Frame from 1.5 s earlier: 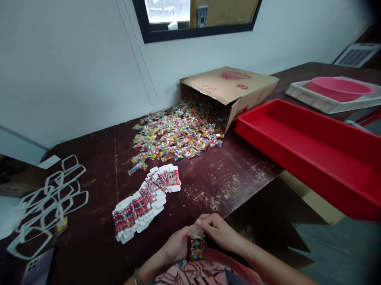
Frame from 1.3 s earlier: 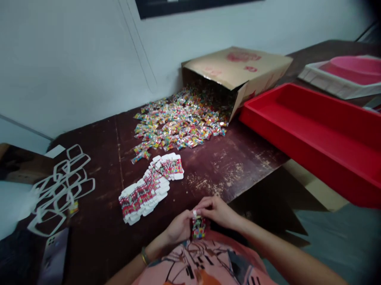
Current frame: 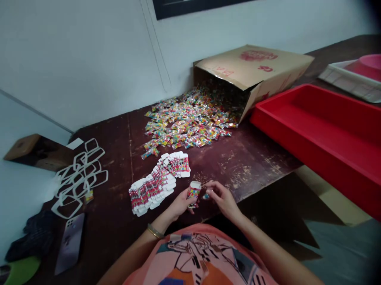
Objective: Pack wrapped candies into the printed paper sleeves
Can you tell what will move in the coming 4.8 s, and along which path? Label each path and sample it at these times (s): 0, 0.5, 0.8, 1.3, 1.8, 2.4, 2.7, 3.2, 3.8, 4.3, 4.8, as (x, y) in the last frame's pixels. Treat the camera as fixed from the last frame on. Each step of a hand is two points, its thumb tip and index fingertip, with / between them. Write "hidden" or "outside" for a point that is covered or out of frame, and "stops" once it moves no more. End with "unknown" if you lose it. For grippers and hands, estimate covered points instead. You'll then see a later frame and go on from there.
printed paper sleeve: (193, 195) (196, 203) (199, 206) (195, 203) (197, 202) (196, 202) (196, 206) (195, 204) hidden hidden hidden
printed paper sleeve: hidden hidden hidden hidden hidden hidden hidden hidden (181, 164) (187, 201) (192, 210)
wrapped candy: (205, 196) (197, 191) hidden hidden hidden hidden hidden hidden hidden hidden hidden
left hand: (199, 201)/(199, 191) (204, 209)/(203, 200) (205, 211)/(205, 202) (201, 208)/(201, 200) (198, 198)/(203, 199) (199, 204)/(202, 194) (199, 203)/(205, 196) (199, 201)/(204, 195) (180, 190)/(183, 187) (196, 205)/(197, 200) (198, 200)/(196, 204)
right hand: (208, 191)/(207, 189) (197, 183)/(200, 187) (201, 186)/(202, 193) (200, 194)/(197, 198) (197, 200)/(195, 196) (199, 191)/(196, 192) (201, 197)/(196, 194) (199, 199)/(194, 193) (183, 175)/(180, 171) (188, 195)/(186, 190) (194, 200)/(191, 191)

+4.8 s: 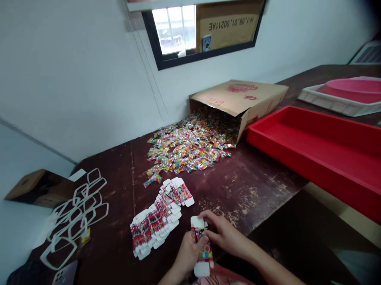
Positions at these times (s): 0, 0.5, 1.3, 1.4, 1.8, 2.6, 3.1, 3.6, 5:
printed paper sleeve: (202, 245) (213, 262) (210, 263) (211, 260) (193, 265) (203, 227) (202, 231) (203, 233) hidden
wrapped candy: hidden hidden hidden hidden (219, 159) (218, 231) (205, 220) hidden hidden
left hand: (208, 232)/(206, 237) (214, 249)/(224, 259) (207, 255)/(215, 237) (207, 247)/(213, 235) (190, 276)/(196, 256) (209, 234)/(207, 222) (211, 243)/(208, 227) (203, 223)/(211, 225) (182, 227)/(187, 225)
right hand: (203, 232)/(199, 221) (211, 249)/(209, 250) (212, 255)/(202, 250) (212, 246)/(205, 246) (217, 160)/(216, 153) (221, 231)/(218, 224) (208, 221)/(206, 220) (208, 226)/(205, 221) (186, 202)/(184, 204)

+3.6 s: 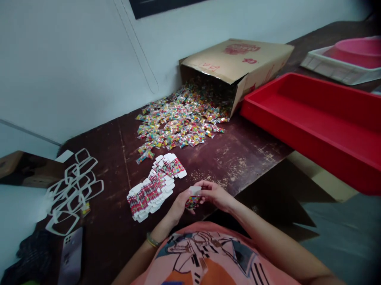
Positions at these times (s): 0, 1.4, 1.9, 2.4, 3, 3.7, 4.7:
printed paper sleeve: hidden (172, 167) (181, 197) (186, 202) (196, 218) (196, 221) (177, 225)
left hand: (193, 191)/(200, 192) (173, 196)/(179, 194) (191, 200)/(191, 195) (184, 195)/(192, 194) (192, 205)/(205, 208) (191, 219)/(201, 205) (174, 237)/(180, 225)
right hand: (197, 193)/(195, 189) (177, 175)/(175, 177) (181, 200)/(179, 196) (189, 201)/(188, 192) (200, 202)/(194, 201) (193, 209)/(188, 211) (212, 138)/(211, 132)

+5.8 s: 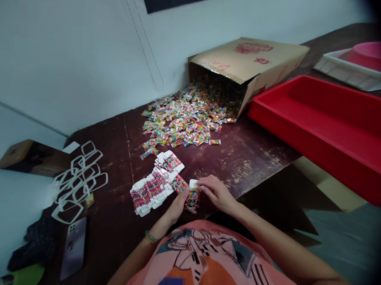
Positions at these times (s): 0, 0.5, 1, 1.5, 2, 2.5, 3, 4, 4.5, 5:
printed paper sleeve: (192, 196) (199, 196) (195, 199) (202, 205) hidden hidden hidden hidden hidden hidden
printed paper sleeve: (180, 184) (180, 184) (180, 184) (180, 184) (180, 186) (186, 202) (196, 204) (203, 222) (203, 223) (184, 223)
left hand: (189, 188)/(197, 192) (200, 196)/(203, 194) (198, 200)/(202, 190) (206, 199)/(210, 192) (172, 196)/(174, 199) (192, 206)/(196, 202) (205, 208)/(200, 207) (201, 206)/(212, 207) (201, 217)/(207, 208) (181, 226)/(183, 214)
right hand: (201, 190)/(195, 189) (199, 198)/(194, 190) (199, 193)/(193, 190) (206, 197)/(201, 191) (188, 201)/(186, 182) (192, 201)/(184, 193) (197, 198)/(198, 200) (201, 201)/(203, 214) (206, 212)/(200, 213) (214, 153)/(211, 147)

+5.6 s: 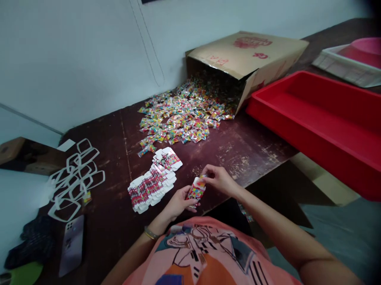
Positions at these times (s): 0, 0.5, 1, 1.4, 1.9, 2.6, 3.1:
printed paper sleeve: (196, 192) (196, 196) (192, 195) (197, 199) (198, 201) (241, 203) hidden
left hand: (199, 202)/(199, 192) (191, 184)/(202, 193) (193, 191)/(199, 186) (201, 198)/(206, 192) (203, 200)/(208, 196) (207, 203)/(210, 193) (179, 199)/(183, 196)
right hand: (200, 180)/(202, 179) (199, 187)/(200, 182) (194, 187)/(189, 184) (199, 191)/(195, 189) (204, 194)/(197, 191) (237, 187)/(233, 189) (172, 170)/(170, 170)

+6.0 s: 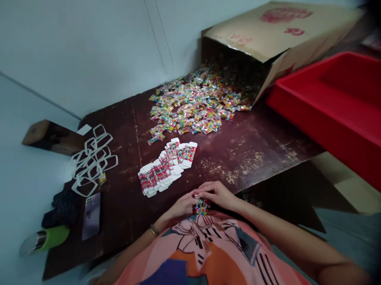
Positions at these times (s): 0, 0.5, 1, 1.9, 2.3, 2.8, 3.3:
printed paper sleeve: (201, 205) (189, 197) (186, 173) (194, 181) (192, 186) (195, 182) (195, 183)
wrapped candy: hidden (208, 127) (212, 137) (197, 174) hidden hidden hidden
pair of wrapped candies: hidden hidden (221, 138) (228, 146) stops
left hand: (199, 202)/(205, 191) (193, 196)/(194, 193) (186, 177)/(187, 174) (200, 188)/(200, 177) (196, 180)/(199, 180) (197, 179)/(202, 178) (200, 184)/(201, 174)
right hand: (199, 194)/(195, 194) (209, 130)/(206, 126) (221, 149)/(217, 145) (201, 165)/(200, 167) (197, 176)/(195, 178) (197, 181)/(193, 181) (199, 171)/(195, 172)

